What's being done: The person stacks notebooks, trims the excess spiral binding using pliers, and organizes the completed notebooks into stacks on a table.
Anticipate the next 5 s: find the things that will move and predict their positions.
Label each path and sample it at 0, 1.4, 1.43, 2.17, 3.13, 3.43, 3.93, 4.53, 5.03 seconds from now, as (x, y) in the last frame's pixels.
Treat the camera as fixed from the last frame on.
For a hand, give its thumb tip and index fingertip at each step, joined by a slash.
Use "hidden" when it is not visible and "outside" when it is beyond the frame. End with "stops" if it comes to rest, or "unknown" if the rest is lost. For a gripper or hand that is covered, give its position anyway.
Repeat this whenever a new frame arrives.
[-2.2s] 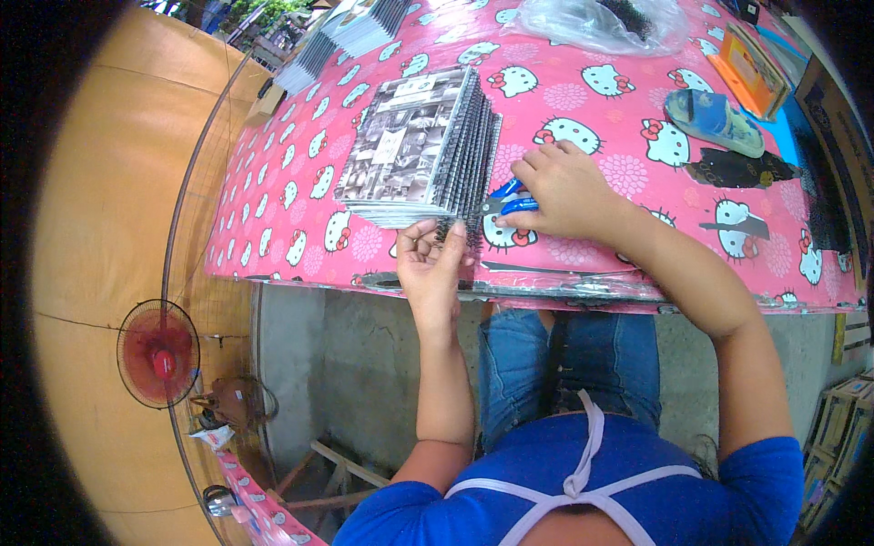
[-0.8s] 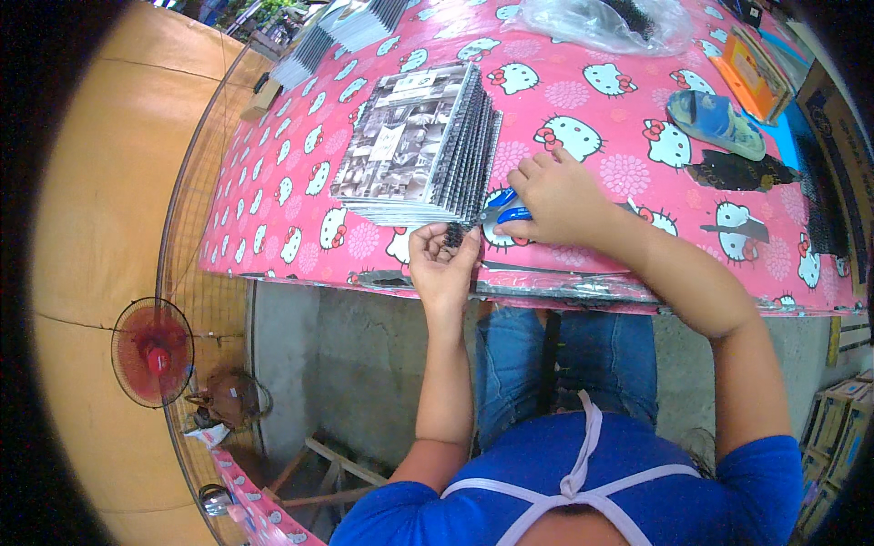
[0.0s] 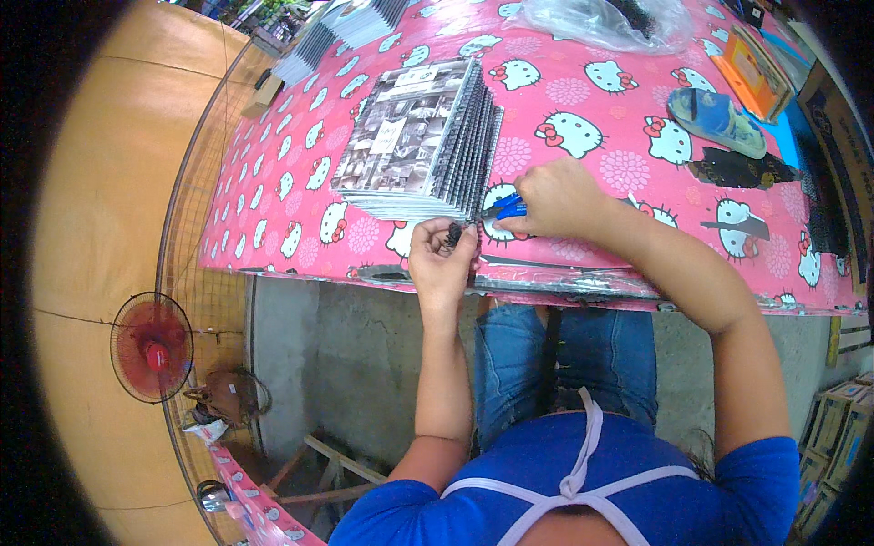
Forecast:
blue-handled pliers: (503, 209) (503, 212) (503, 211) (506, 206) (607, 120) (598, 126) (603, 122) (533, 170) (497, 191)
black spiral binding offcuts: (453, 235) (457, 244) (457, 243) (458, 247) (612, 33) hidden hidden hidden hidden
left hand: (470, 227)/(451, 224) (476, 232)/(457, 235) (475, 233)/(456, 235) (472, 236)/(454, 243) (627, 24)/(624, 31) outside (589, 30)/outside (488, 135)/(475, 96) (476, 145)/(479, 106)
right hand: (509, 230)/(538, 202) (515, 237)/(535, 199) (516, 239)/(537, 201) (514, 229)/(530, 183) (620, 85)/(576, 116) (611, 87)/(566, 122) (609, 92)/(574, 125) (522, 187)/(530, 166) (491, 211)/(494, 179)

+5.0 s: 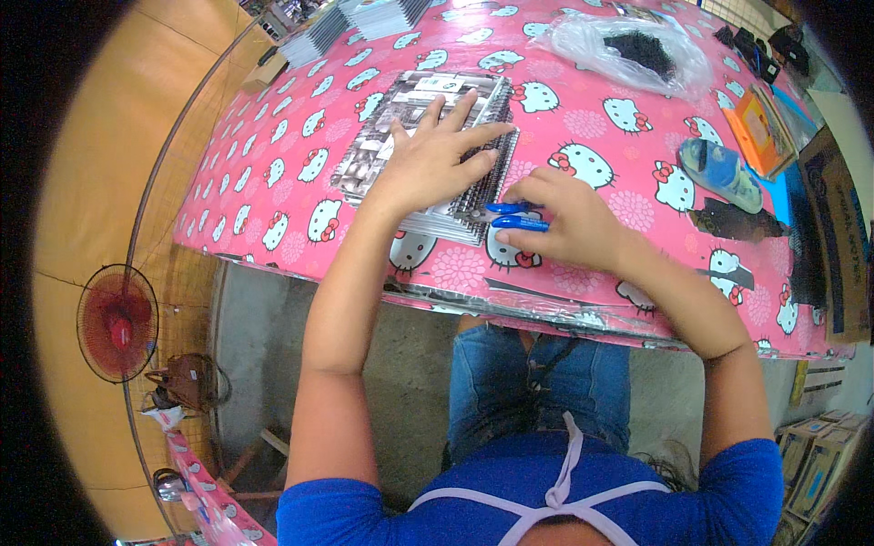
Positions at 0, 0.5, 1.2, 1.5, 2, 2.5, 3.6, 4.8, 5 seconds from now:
blue-handled pliers: (513, 216) (513, 213) (511, 215) (507, 214) (519, 217) (520, 234) (521, 218) (507, 234) (524, 242)
left hand: (495, 165)/(503, 125) (483, 184)/(500, 126) (472, 194)/(503, 126) (472, 195)/(500, 124) stops
right hand: (506, 236)/(510, 202) (516, 233)/(513, 193) (515, 237)/(514, 198) (513, 234)/(511, 196) (518, 240)/(525, 213) (508, 226)/(525, 240) (525, 242)/(527, 204) (509, 228)/(526, 224) (508, 231)/(528, 237)

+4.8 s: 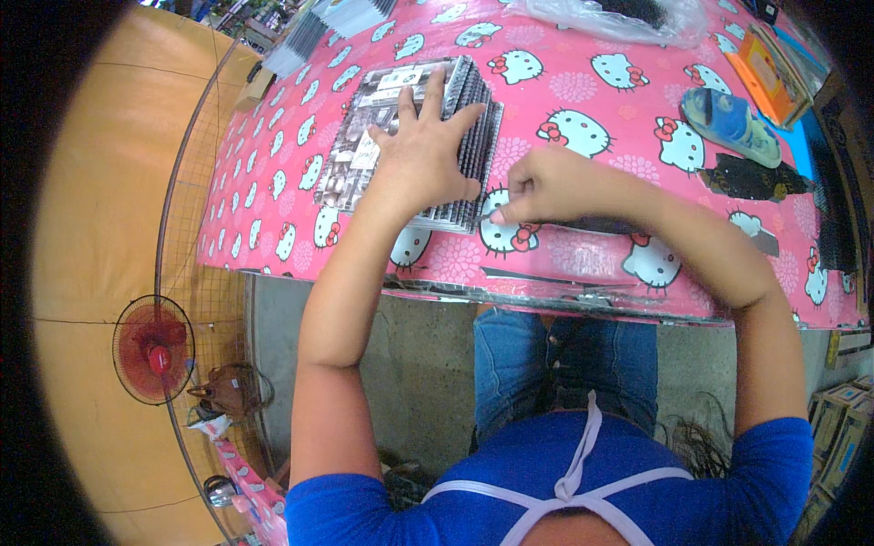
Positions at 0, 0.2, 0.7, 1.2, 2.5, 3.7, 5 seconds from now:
blue-handled pliers: (500, 218) (518, 225) (511, 209) (509, 211) (507, 213) (605, 203) (709, 227)
right hand: (499, 213)/(521, 204) (498, 217)/(523, 218) (519, 230)/(513, 190) (510, 229)/(512, 196) (516, 236)/(514, 194) (601, 223)/(620, 194) (701, 240)/(726, 210)

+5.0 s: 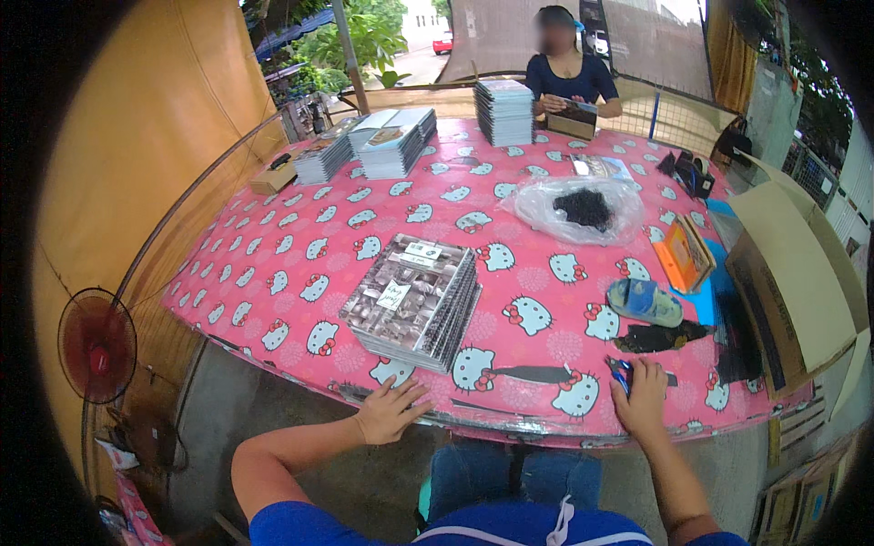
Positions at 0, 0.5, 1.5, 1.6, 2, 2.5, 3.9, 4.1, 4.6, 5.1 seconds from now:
blue-handled pliers: (621, 374) (624, 378) (638, 408) (640, 410) (644, 421) (647, 374) stops
stack of Torre de Belem spiral notebooks: (412, 300) (412, 300) (412, 300) (412, 300) (412, 300) (412, 300) (441, 278) (452, 270) (461, 229) (407, 264)
left hand: (409, 421)/(432, 401) (412, 423)/(435, 404) (370, 414)/(388, 403) (368, 420)/(385, 411) (368, 442)/(389, 429) (334, 313)/(344, 315) (408, 342)/(407, 286) (415, 317)/(413, 243) (430, 295)/(439, 259) (380, 263)/(397, 258)
right hand: (615, 384)/(636, 361) (616, 393)/(636, 366) (630, 425)/(630, 392) (630, 431)/(630, 398) (636, 441)/(641, 407) (519, 357)/(543, 360) (475, 261)/(456, 289) (482, 234)/(475, 273) (480, 255)/(507, 191) (420, 229)/(441, 211)

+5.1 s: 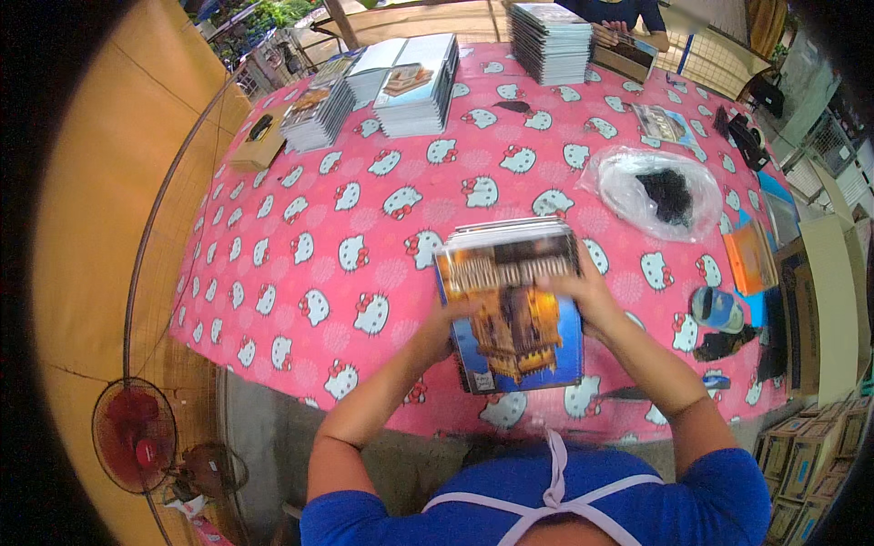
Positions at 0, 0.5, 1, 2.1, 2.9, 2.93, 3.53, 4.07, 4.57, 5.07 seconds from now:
stack of Torre de Belem spiral notebooks: (512, 307) (438, 301) (373, 250) (344, 213) stops
stack of notebooks with light blue cover: (414, 97) (414, 97) (414, 97) (414, 97) (414, 97) (414, 97) (414, 97) (416, 101) (427, 101) (440, 102)
left hand: (476, 307)/(485, 283) (405, 270)/(424, 272) (342, 229)/(356, 230) (303, 274)/(328, 276) (296, 236)/(310, 232) (301, 239)/(317, 236) (296, 161)/(316, 171) (376, 83)/(401, 112) (392, 84)/(420, 105) (332, 110)/(317, 101)
right hand: (540, 279)/(545, 231) (455, 250)/(441, 261) (385, 209)/(377, 222) (431, 159)/(424, 197) (457, 208)/(454, 216) (454, 197)/(448, 208) (423, 186)/(440, 167) (438, 142)/(459, 130) (445, 144)/(465, 135) (451, 141)/(473, 129)

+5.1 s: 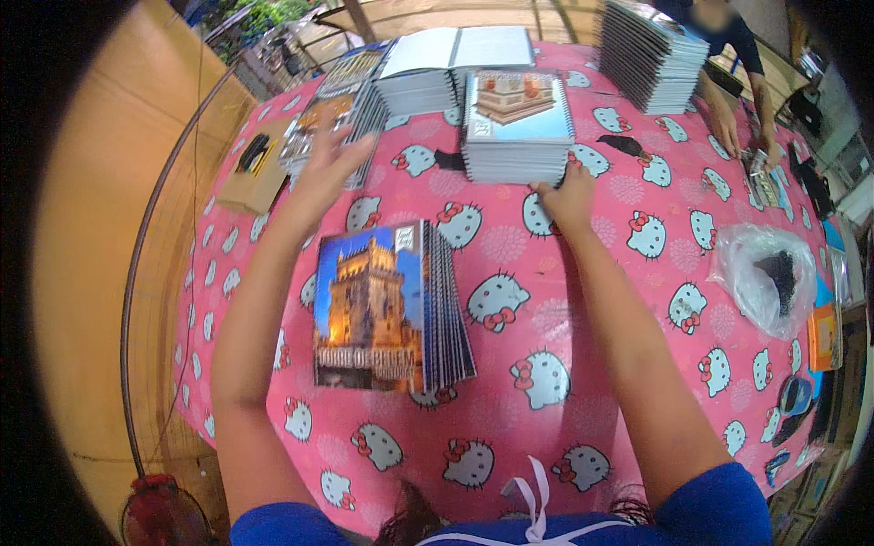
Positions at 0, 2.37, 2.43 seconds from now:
stack of Torre de Belem spiral notebooks: (386, 308) (403, 168) (406, 164)
left hand: (361, 145)/(327, 123) (355, 192)/(376, 186) (359, 184)/(381, 177)
right hand: (531, 185)/(561, 168) (446, 135)/(443, 130) (449, 131)/(441, 128)

